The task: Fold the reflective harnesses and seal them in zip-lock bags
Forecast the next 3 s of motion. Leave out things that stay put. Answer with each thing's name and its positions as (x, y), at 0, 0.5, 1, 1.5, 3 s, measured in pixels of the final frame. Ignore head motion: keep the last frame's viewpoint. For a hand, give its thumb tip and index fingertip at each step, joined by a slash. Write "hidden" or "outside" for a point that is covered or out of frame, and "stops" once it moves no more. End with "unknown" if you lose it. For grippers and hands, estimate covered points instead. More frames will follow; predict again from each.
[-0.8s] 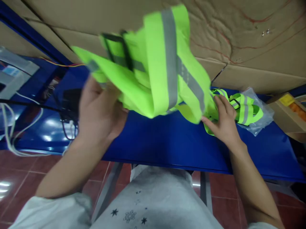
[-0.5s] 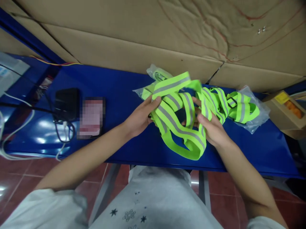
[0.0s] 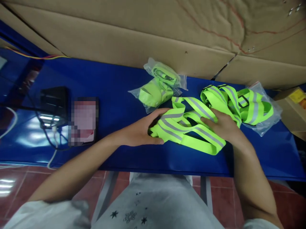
neon green reflective harness with black buckle: (186, 126) (183, 131) (183, 126) (184, 133) (186, 132)
left hand: (166, 142)/(172, 110) (170, 144)/(174, 128) (159, 132)/(171, 126) (164, 145)/(173, 134) (167, 148)/(174, 137)
right hand: (201, 117)/(204, 113) (188, 147)/(190, 125) (192, 128)/(187, 126) (191, 127)/(186, 125) (179, 161)/(179, 148)

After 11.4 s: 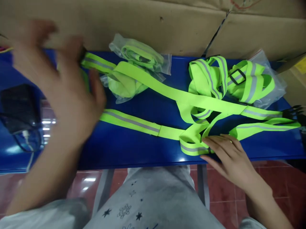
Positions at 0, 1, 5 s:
neon green reflective harness with black buckle: (186, 111) (180, 114) (186, 119)
right hand: (207, 157)/(206, 142) (229, 155)/(223, 150) unknown

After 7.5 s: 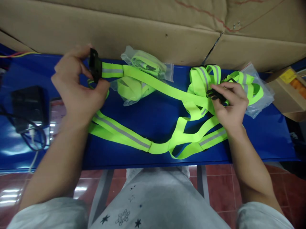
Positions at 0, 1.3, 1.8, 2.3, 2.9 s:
neon green reflective harness with black buckle: (172, 118) (174, 124) (172, 125) (171, 128) (169, 128)
left hand: (105, 86)/(96, 83) (158, 111)/(150, 113) (173, 122)/(163, 118) (175, 126)/(169, 114) (168, 120)/(172, 99)
right hand: (215, 98)/(212, 86) (200, 109)/(184, 96) (187, 112)/(173, 99) (181, 116)/(169, 97) (172, 127)/(168, 105)

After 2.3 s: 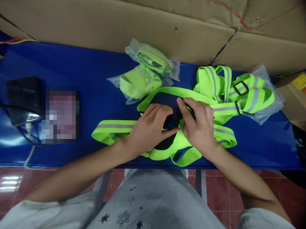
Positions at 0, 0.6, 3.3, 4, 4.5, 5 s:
neon green reflective harness with black buckle: (175, 130) (174, 131) (181, 137) (174, 135) (174, 142) (174, 146)
left hand: (179, 128)/(175, 115) (172, 122)/(180, 100) (177, 129)/(176, 103) (162, 111)/(155, 78) (181, 116)/(178, 103) (174, 115)/(173, 110)
right hand: (186, 118)/(176, 98) (175, 129)/(174, 106) (195, 104)/(183, 112) (183, 100)/(173, 103) (181, 104)/(181, 118) (176, 110)/(170, 115)

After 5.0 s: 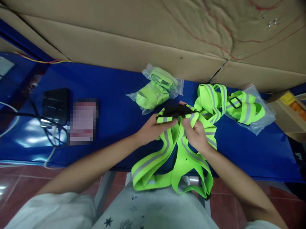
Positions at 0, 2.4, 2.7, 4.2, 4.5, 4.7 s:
neon green reflective harness with black buckle: (179, 149) (193, 134) (198, 129) (206, 109) (198, 117) (191, 122)
left hand: (180, 122)/(178, 119) (183, 164)/(220, 159) (179, 161)/(211, 152) (167, 127)/(168, 111) (208, 123)/(208, 100) (204, 123)/(200, 114)
right hand: (181, 118)/(175, 123) (223, 96)/(212, 99) (233, 92)/(218, 90) (251, 92)/(239, 85) (234, 97)/(215, 94) unknown

